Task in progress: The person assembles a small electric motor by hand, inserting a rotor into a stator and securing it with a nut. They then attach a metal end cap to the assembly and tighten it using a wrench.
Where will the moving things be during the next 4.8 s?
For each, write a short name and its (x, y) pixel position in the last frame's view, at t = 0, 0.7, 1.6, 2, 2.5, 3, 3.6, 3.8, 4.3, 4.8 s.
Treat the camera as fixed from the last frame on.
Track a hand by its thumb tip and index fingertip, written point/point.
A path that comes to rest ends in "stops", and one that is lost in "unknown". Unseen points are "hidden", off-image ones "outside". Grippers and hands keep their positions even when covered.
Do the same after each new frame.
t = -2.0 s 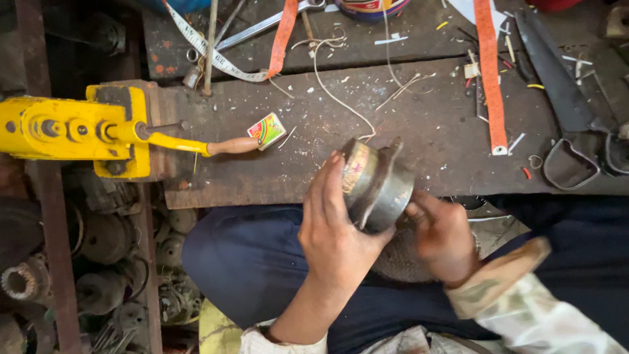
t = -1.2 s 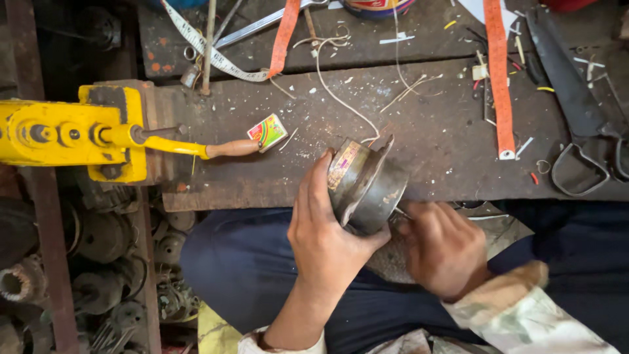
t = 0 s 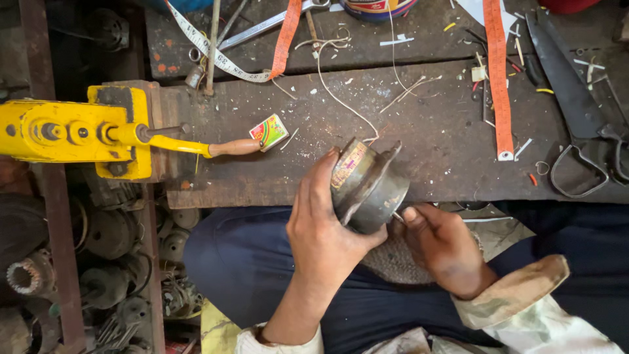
right hand: (406, 211)/(398, 233) (402, 218)/(406, 207) (402, 222)/(411, 205) (411, 223)/(418, 206) (418, 206)/(399, 224) (406, 222)/(414, 209) (427, 213)/(407, 211) (406, 209)/(399, 230) (406, 205)/(405, 233) (406, 206)/(416, 233)

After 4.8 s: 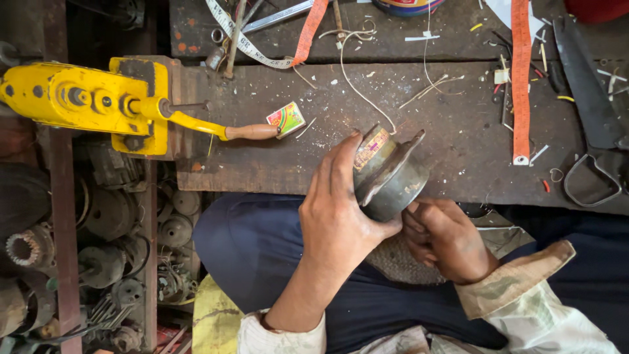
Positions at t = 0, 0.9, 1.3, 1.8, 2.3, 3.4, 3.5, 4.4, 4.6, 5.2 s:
motor housing with copper stator: (378, 164) (376, 163) (373, 164) (371, 165) (370, 160) (367, 159) (368, 158) (371, 167) (384, 167) (392, 167)
round slotted metal end cap: (399, 190) (400, 190) (399, 190) (392, 191) (389, 191) (386, 189) (384, 188) (393, 184) (410, 184) (401, 173)
rotor with steel shaft: hidden (411, 206) (410, 207) (405, 206) (405, 204) (405, 199) (409, 206) (412, 201) (427, 196) hidden
left hand: (395, 211)/(356, 134) (395, 208)/(355, 134) (396, 212)/(356, 133) (392, 210)/(351, 134) (390, 204)/(345, 131) (390, 204)/(344, 130) (392, 204)/(341, 131) (392, 204)/(351, 132) (404, 191)/(382, 136) (428, 181)/(393, 116)
right hand: (419, 203)/(427, 231) (426, 207)/(430, 195) (426, 203)/(434, 198) (412, 222)/(424, 214) (417, 212)/(420, 203) (422, 203)/(421, 199) (415, 216)/(434, 198) (412, 222)/(438, 220) (394, 231)/(439, 150) (379, 192)/(418, 119)

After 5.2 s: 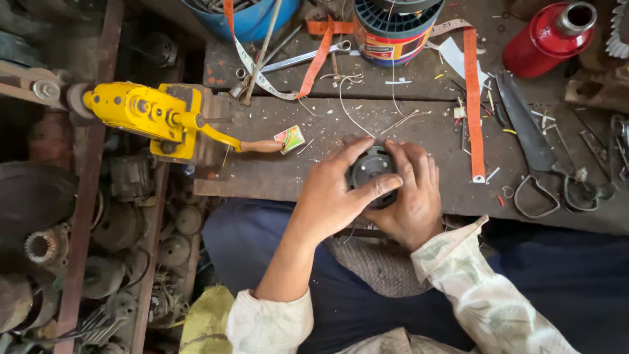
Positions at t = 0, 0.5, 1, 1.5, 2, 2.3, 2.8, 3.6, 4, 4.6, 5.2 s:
round slotted metal end cap: (375, 177) (375, 186) (382, 185) (441, 173) (445, 169) stops
left hand: (395, 183)/(371, 138) (395, 187)/(372, 142) (336, 194)/(373, 142) (334, 166)/(366, 143) (344, 160)/(356, 148) (335, 155)/(345, 143) (345, 159)/(344, 146) (333, 161)/(331, 148) (393, 213)/(366, 189) (370, 208)/(359, 203) (363, 203)/(356, 194)
right hand: (362, 201)/(389, 141) (364, 209)/(404, 153) (354, 222)/(415, 145) (413, 194)/(468, 147) (498, 94)/(495, 69) (491, 43)/(499, 36) (507, 30)/(510, 31) (502, 24)/(505, 25) (418, 202)/(416, 187) (472, 130)/(465, 119) (465, 131)/(468, 121)

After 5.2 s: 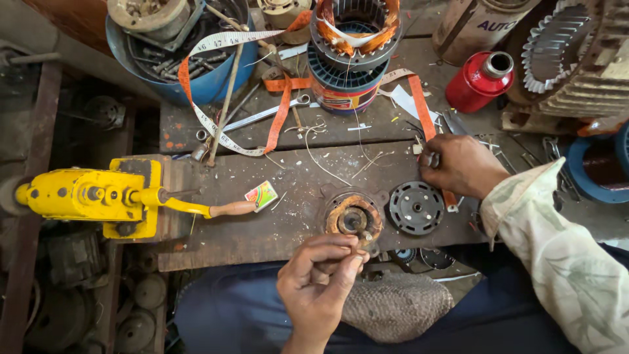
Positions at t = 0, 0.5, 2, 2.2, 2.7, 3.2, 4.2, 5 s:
red metal bottle: (479, 83) (479, 83) (400, 25) (403, 45) stops
left hand: (353, 259)/(345, 252) (380, 280)/(370, 270) (374, 265)/(358, 264) (374, 270)/(356, 269) (366, 278)/(350, 274) (333, 269)/(323, 266) (405, 304)/(398, 294) (401, 308)/(398, 295)
right hand: (425, 167)/(426, 157) (392, 282)/(398, 269) (379, 47)/(389, 2) (422, 39)/(432, 22) (438, 74)/(436, 66) (446, 63)/(460, 61) (406, 297)/(420, 292) (400, 304)/(407, 285)

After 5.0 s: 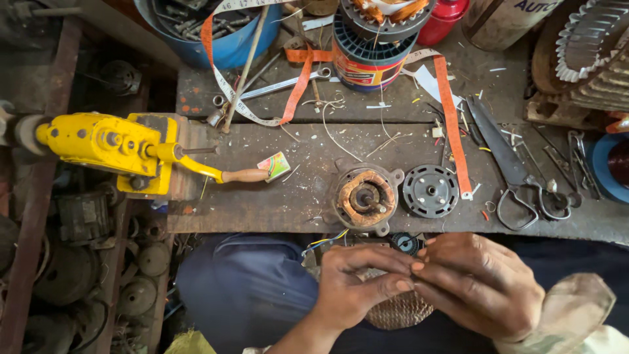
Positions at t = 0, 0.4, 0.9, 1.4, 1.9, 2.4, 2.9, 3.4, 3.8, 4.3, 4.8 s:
motor housing with copper stator: (366, 198) (366, 198) (366, 198) (362, 198) (359, 199) (355, 197) (362, 201) (358, 198) (356, 198) stops
left hand: (409, 285)/(406, 273) (356, 217)/(343, 199) (378, 220)/(373, 206) (357, 209)/(353, 188) (350, 210)/(344, 178) (349, 210)/(341, 185) (354, 208)/(349, 185) (362, 213)/(359, 191) stops
right hand: (409, 279)/(420, 259) (403, 210)/(405, 185) (387, 226)/(385, 204) (374, 226)/(370, 202) (368, 213)/(369, 197) (372, 220)/(368, 188) (517, 106)/(522, 95) (504, 99)/(517, 87) (504, 92)/(513, 83) (550, 88)/(559, 88) (595, 94)/(604, 91)

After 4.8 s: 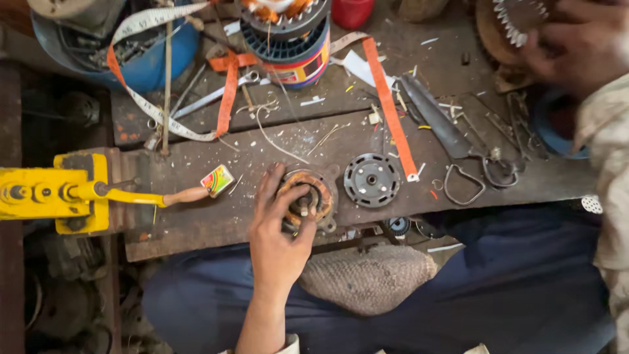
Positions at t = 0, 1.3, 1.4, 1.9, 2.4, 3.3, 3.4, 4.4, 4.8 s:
rotor with steel shaft: (304, 201) (304, 201) (304, 201) (304, 201) (304, 201) (315, 196) (318, 195) (315, 198) (310, 197)
left hand: (310, 214)/(303, 190) (294, 207)/(291, 186) (295, 208)/(291, 185) (301, 213)/(292, 191) (297, 220)/(283, 194) (320, 230)/(285, 184) (320, 230)/(285, 184) (323, 219)/(309, 194) (345, 231)/(292, 180)
right hand: (524, 49)/(532, 45) (313, 206)/(300, 187) (312, 208)/(302, 188) (318, 206)/(303, 188) (363, 162)/(354, 143) (345, 204)/(332, 183) (344, 203)/(333, 185) (338, 204)/(332, 185) (354, 155)/(356, 143)

